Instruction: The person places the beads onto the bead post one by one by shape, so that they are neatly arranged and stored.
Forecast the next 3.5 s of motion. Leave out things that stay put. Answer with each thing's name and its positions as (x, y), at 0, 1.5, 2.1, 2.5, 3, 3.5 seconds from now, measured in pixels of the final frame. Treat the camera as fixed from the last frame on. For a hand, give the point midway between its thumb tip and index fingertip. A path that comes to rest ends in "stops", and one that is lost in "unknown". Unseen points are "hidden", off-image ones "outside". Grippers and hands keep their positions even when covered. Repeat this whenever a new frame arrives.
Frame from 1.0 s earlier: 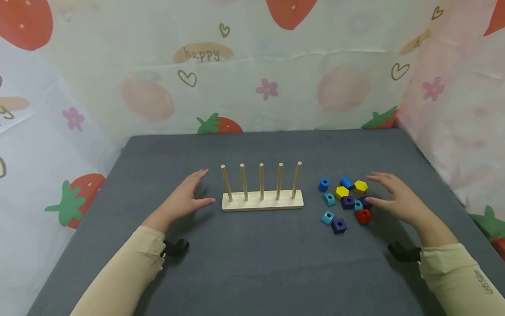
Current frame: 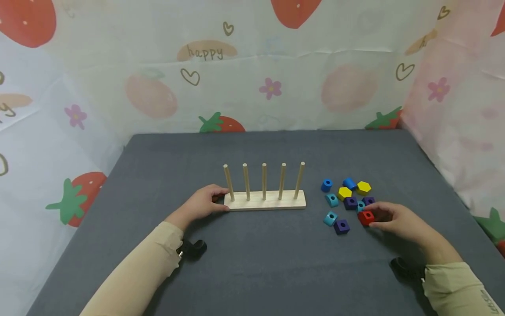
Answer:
red bead: (366, 218) (362, 219) (348, 186) (336, 166) (310, 149) (272, 146)
right hand: (355, 212) (350, 217) (337, 189) (324, 170) (301, 154) (267, 151)

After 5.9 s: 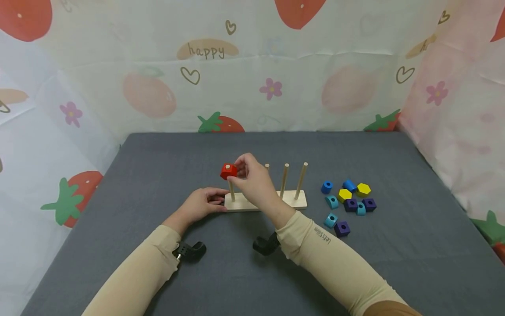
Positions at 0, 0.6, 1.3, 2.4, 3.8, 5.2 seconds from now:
red bead: (229, 172) (231, 184) (233, 195) stops
right hand: (230, 171) (232, 182) (235, 191) (237, 189) (303, 180) (335, 190)

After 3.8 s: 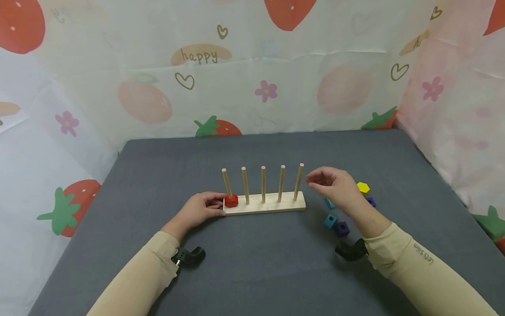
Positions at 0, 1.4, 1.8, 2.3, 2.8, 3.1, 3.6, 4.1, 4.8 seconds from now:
yellow hexagonal bead: hidden (343, 195) (343, 196) (343, 198) (344, 188) (343, 174) (320, 149) (285, 141) (239, 157)
right hand: (300, 181) (334, 190) (333, 193) (335, 196) (336, 187) (334, 173) (313, 149) (281, 143) (239, 158)

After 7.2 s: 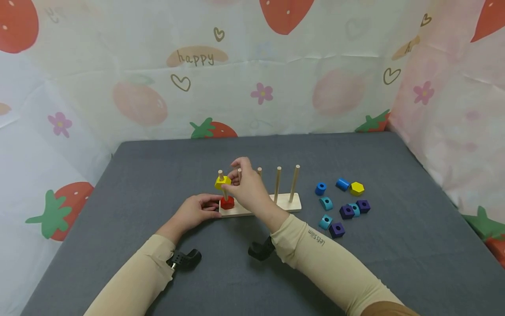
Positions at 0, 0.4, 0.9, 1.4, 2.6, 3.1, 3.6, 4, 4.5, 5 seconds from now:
yellow hexagonal bead: (223, 183) (225, 192) stops
right hand: (225, 175) (226, 185) (227, 189) (228, 190) (238, 184) (250, 187) (290, 178) (332, 166) (348, 176) (345, 184)

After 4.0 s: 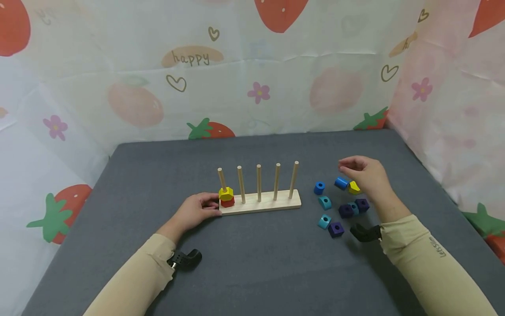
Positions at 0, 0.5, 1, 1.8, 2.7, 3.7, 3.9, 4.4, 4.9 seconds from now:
yellow hexagonal bead: (354, 187) (354, 187) (355, 187) (359, 190) (340, 168) (280, 148) (262, 153) (232, 160) (220, 164)
right hand: (330, 165) (346, 175) (344, 182) (347, 186) (328, 166) (272, 147) (255, 151) (228, 159) (218, 165)

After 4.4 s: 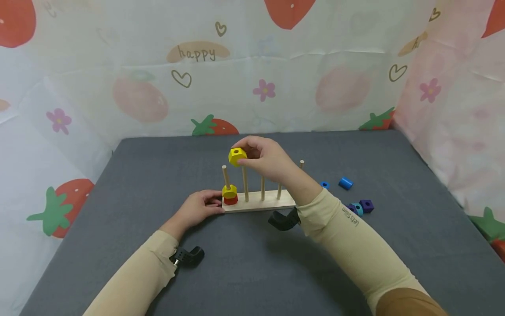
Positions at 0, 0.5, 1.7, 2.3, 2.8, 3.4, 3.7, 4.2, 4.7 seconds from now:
yellow hexagonal bead: (238, 157) (225, 161) (224, 167) (225, 175) (227, 182) stops
right hand: (233, 157) (222, 162) (224, 166) (228, 172) (229, 179) (230, 182) (231, 180) (234, 178) (246, 181)

